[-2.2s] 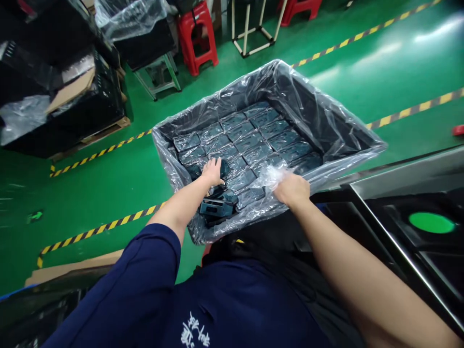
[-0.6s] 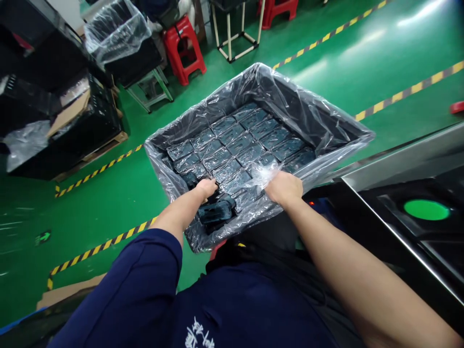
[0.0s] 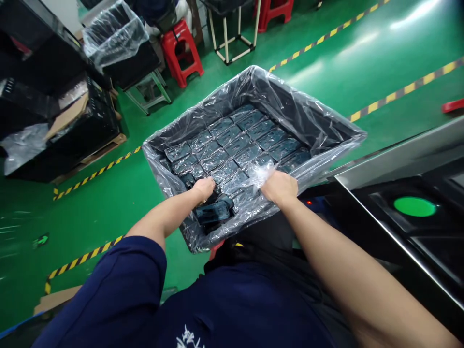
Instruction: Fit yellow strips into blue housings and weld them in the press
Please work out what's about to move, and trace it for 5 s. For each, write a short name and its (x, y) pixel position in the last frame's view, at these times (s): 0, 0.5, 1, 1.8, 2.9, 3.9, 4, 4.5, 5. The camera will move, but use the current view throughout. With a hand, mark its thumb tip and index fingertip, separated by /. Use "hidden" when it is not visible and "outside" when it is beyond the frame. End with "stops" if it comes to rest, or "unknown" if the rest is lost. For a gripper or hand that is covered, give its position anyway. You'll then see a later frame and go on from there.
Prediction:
bunch of clear plastic bags: (260, 175) (260, 176) (259, 177) (269, 178) (277, 174) stops
clear plastic bag: (214, 186) (206, 188) (200, 182) (239, 182) hidden hidden hidden hidden hidden
dark blue plastic housing: hidden hidden hidden hidden (230, 182) (234, 172) stops
left hand: (210, 188)/(212, 188) (198, 183)/(200, 188) (192, 185)/(195, 188) (230, 177)/(229, 175) (222, 178)/(215, 177) (231, 177)/(236, 169) (231, 178)/(236, 170) (228, 179)/(237, 173) (235, 175)/(235, 178)
right hand: (264, 182)/(266, 182) (266, 183)/(266, 182) (265, 182)/(265, 182) (255, 190)/(256, 187) (280, 180)/(283, 180) stops

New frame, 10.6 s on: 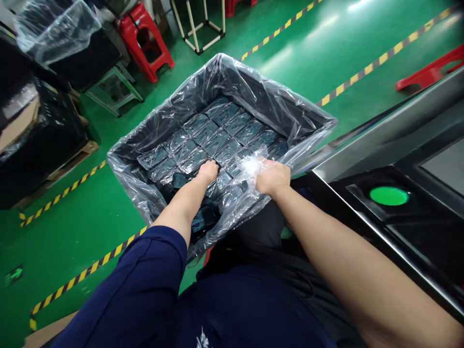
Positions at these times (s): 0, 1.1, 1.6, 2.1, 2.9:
dark blue plastic housing: (216, 171) (216, 172) (215, 170) (215, 171) (186, 204)
left hand: (216, 171)/(217, 172) (213, 172)/(215, 170) (215, 170)/(216, 173) (214, 173)/(216, 174) (206, 167)/(206, 171)

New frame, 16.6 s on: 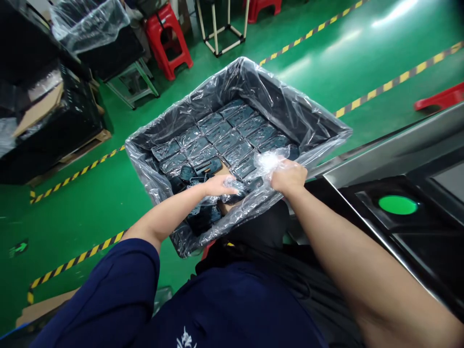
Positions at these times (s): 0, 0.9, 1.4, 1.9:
left hand: (235, 193)/(235, 183) (231, 197)/(238, 192) (234, 202)/(243, 194) (232, 196)/(232, 194)

